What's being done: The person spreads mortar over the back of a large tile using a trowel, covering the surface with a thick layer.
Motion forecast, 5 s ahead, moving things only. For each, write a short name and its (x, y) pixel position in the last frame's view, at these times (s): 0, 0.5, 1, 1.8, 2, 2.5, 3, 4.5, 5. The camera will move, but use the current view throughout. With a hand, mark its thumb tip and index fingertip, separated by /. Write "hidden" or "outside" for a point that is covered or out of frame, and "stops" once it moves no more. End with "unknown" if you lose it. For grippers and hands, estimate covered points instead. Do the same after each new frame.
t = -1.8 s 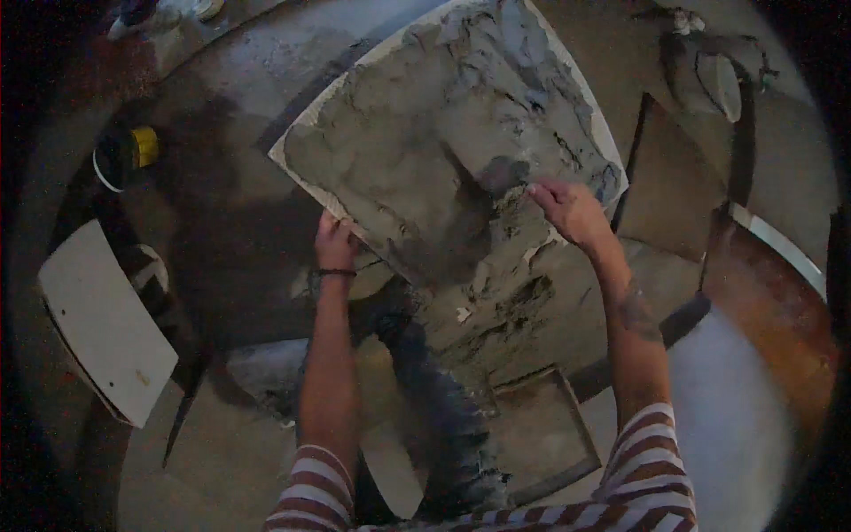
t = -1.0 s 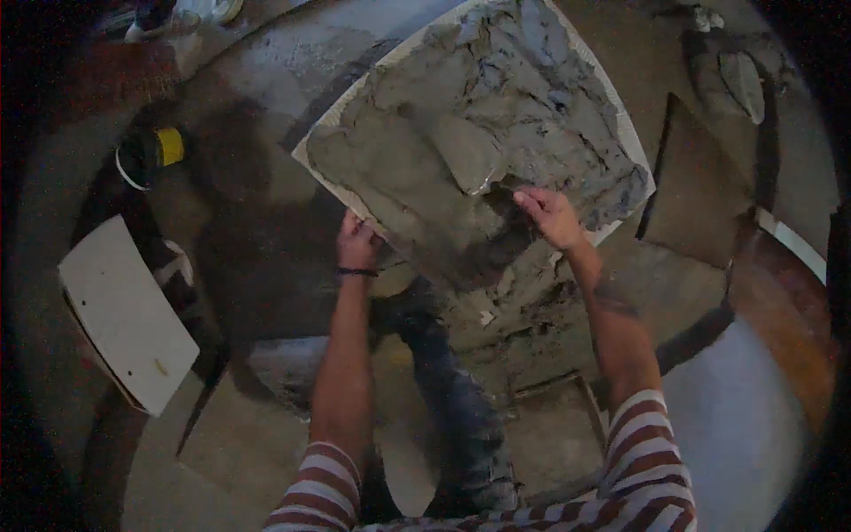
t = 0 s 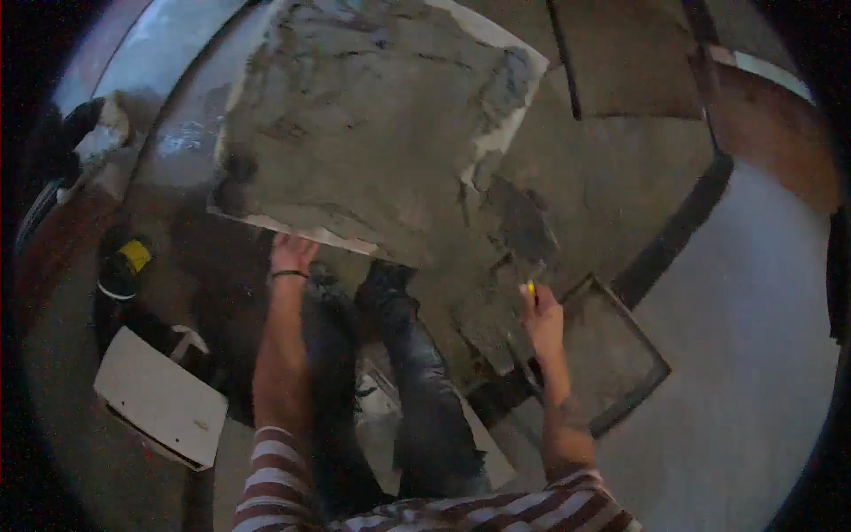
trowel with blue and yellow handle: (531, 253) (475, 106) (491, 74) (558, 98) (559, 118) (547, 183) (541, 192) (448, 204) (394, 206)
left hand: (283, 234)/(291, 220) (324, 233)/(325, 227) (334, 227)/(326, 216) (350, 223)/(348, 224) (332, 226)/(329, 227) (342, 230)/(340, 226) (327, 227)/(324, 220) (347, 227)/(341, 218) (345, 228)/(339, 215)
right hand: (525, 286)/(530, 283) (479, 108)/(487, 127) (485, 65)/(503, 83) (562, 97)/(570, 120) (570, 111)/(569, 132) (558, 195)/(566, 203) (555, 190)/(552, 203) (456, 201)/(456, 218) (396, 196)/(396, 215)

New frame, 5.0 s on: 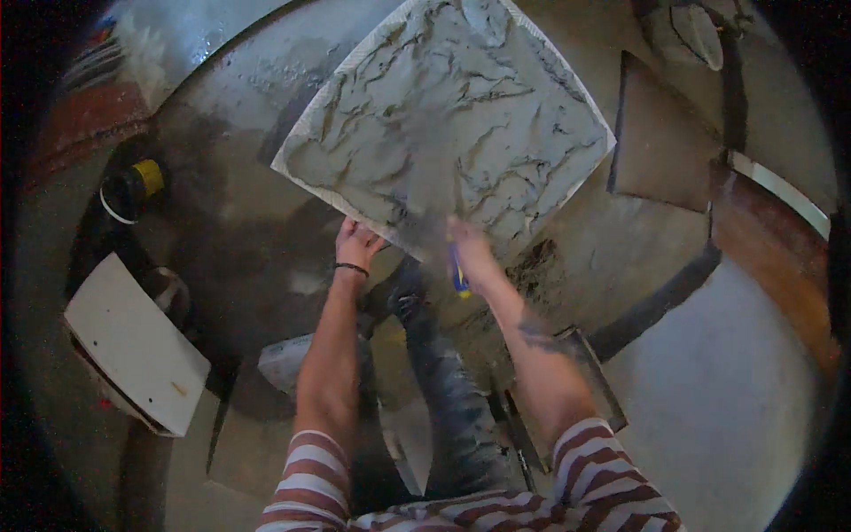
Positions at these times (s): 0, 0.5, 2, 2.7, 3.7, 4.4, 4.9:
trowel with blue and yellow handle: (445, 223) (485, 255) (525, 328) (519, 311) (514, 217) (546, 251) (539, 273)
left hand: (368, 222)/(362, 206) (373, 216)/(370, 203) (341, 225)/(349, 212) (321, 211)/(331, 205) (369, 221)/(365, 216) stops
right hand: (454, 215)/(443, 232) (496, 257)/(488, 264) (502, 359)/(507, 353) (494, 333)/(493, 334) (536, 237)/(543, 231) (571, 262)/(577, 255) (554, 274)/(537, 277)

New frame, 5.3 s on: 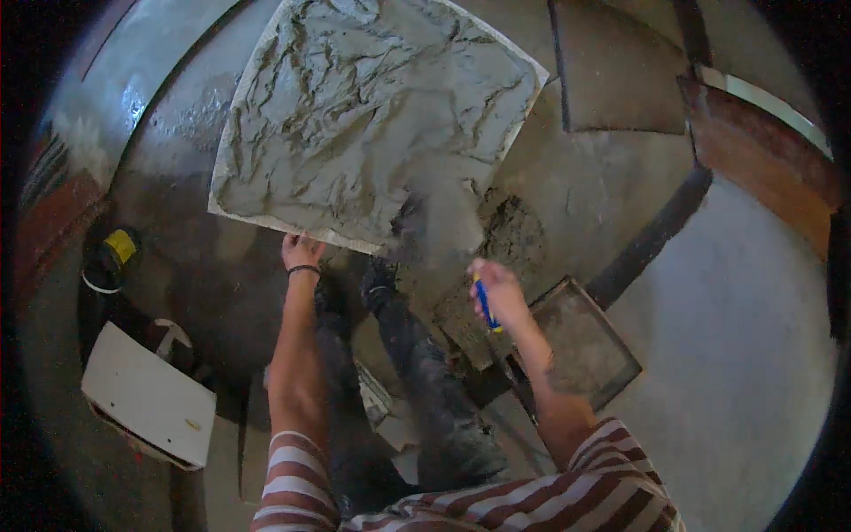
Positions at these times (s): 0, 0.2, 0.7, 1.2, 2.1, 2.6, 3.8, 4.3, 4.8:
trowel with blue and yellow handle: (463, 253) (444, 248) (472, 185) (463, 157) (467, 167) (518, 147) (468, 140) (407, 115) (401, 41)
left hand: (305, 228)/(302, 225) (305, 226)/(302, 223) (299, 226)/(296, 223) (282, 234)/(279, 229) (302, 233)/(295, 227) (298, 230)/(290, 226) (311, 231)/(301, 226) (315, 232)/(302, 223) (315, 229)/(300, 217)
right hand: (470, 263)/(467, 273) (455, 244)/(438, 256) (506, 195)/(506, 192) (497, 196)/(499, 174) (489, 171)/(473, 176) (552, 157)/(539, 157) (492, 143)/(486, 150) (440, 120)/(449, 109) (414, 77)/(418, 58)

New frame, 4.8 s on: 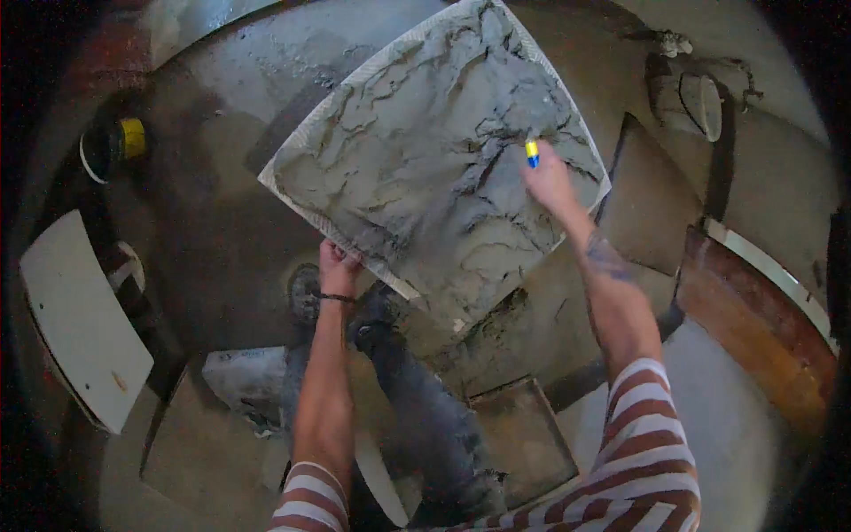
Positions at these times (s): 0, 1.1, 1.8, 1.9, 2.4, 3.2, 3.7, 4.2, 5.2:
trowel with blue and yellow handle: (529, 122) (507, 375) (467, 201) (483, 183) (442, 271) (375, 362) (392, 273) (384, 375) (536, 314)
left hand: (356, 252)/(345, 232) (307, 211)/(313, 208) (331, 218)/(327, 214) (327, 219)/(323, 214) (325, 223)/(329, 220) (312, 209)/(328, 216) (326, 213)/(344, 215) (312, 214)/(327, 217) (345, 225)/(340, 215)
right hand: (525, 161)/(534, 145) (487, 387)/(492, 391) (480, 231)/(487, 228) (496, 208)/(496, 216) (445, 290)/(437, 298) (366, 369)/(362, 369) (382, 279)/(396, 270) (367, 390)/(378, 386) (529, 341)/(528, 337)

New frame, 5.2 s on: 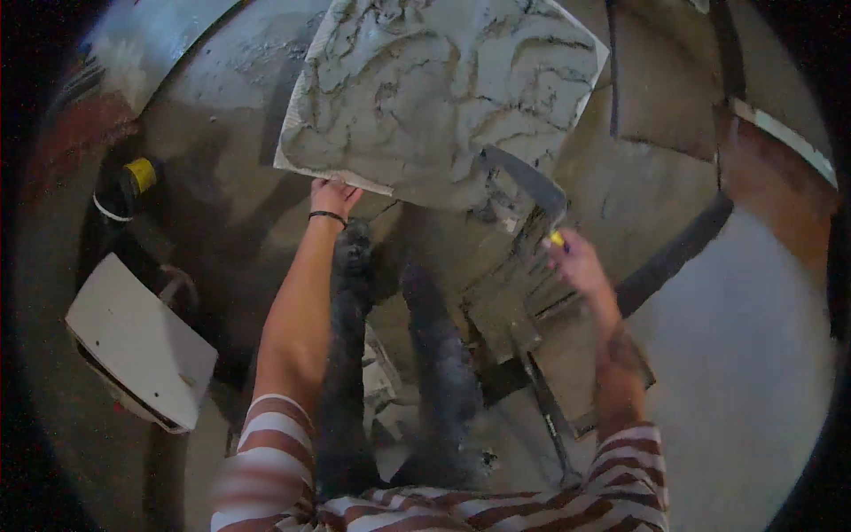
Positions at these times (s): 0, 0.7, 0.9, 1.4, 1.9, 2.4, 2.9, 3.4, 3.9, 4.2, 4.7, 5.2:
trowel with blue and yellow handle: (543, 206) (409, 220) (499, 213) (514, 268) (459, 253) (349, 230) (363, 188) (356, 118) (345, 84) (397, 149) (443, 174) (495, 41)
left hand: (332, 173)/(325, 166) (309, 175)/(311, 172) (308, 174)/(311, 169) (313, 176)/(315, 171) (312, 178)/(307, 170) (299, 180)/(304, 172) (314, 185)/(317, 177) (315, 173)/(317, 171) (313, 170)/(315, 165) (316, 170)/(316, 165) (315, 174)/(316, 169) (316, 176)/(313, 173)
right hand: (541, 236)/(541, 234) (421, 229)/(413, 237) (510, 235)/(514, 233) (519, 278)/(516, 287) (471, 264)/(443, 270) (383, 231)/(353, 239) (375, 214)/(385, 216) (387, 125)/(410, 123) (387, 100)/(393, 95) (429, 147)/(445, 138) (480, 178)/(494, 174) (509, 52)/(520, 60)

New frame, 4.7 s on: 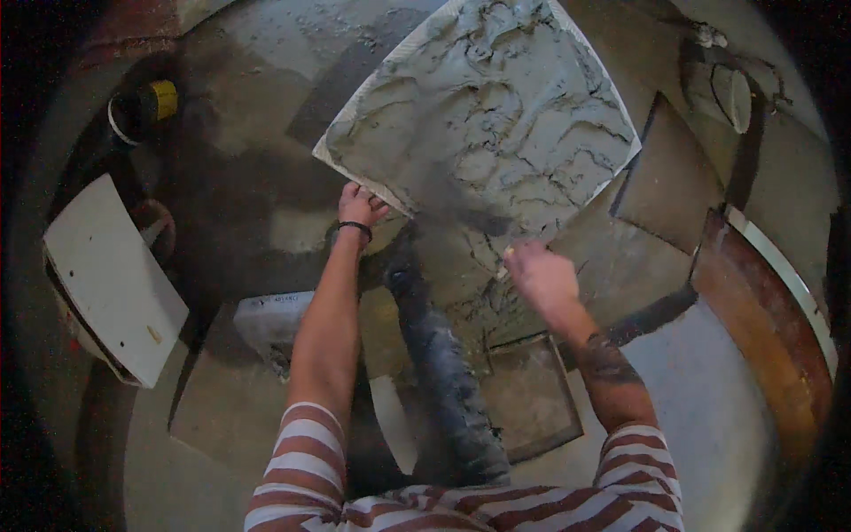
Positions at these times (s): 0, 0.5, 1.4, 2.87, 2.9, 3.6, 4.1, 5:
trowel with blue and yellow handle: (485, 230) (565, 137) (583, 91) (440, 151) (445, 145) (562, 20) (567, 70) (569, 106)
right hand: (515, 245)/(525, 243) (572, 152)/(577, 157) (582, 97)/(583, 108) (462, 164)/(464, 172) (471, 160)/(475, 165) (565, 25)/(574, 28) (582, 65)/(579, 87) (583, 99)/(583, 119)

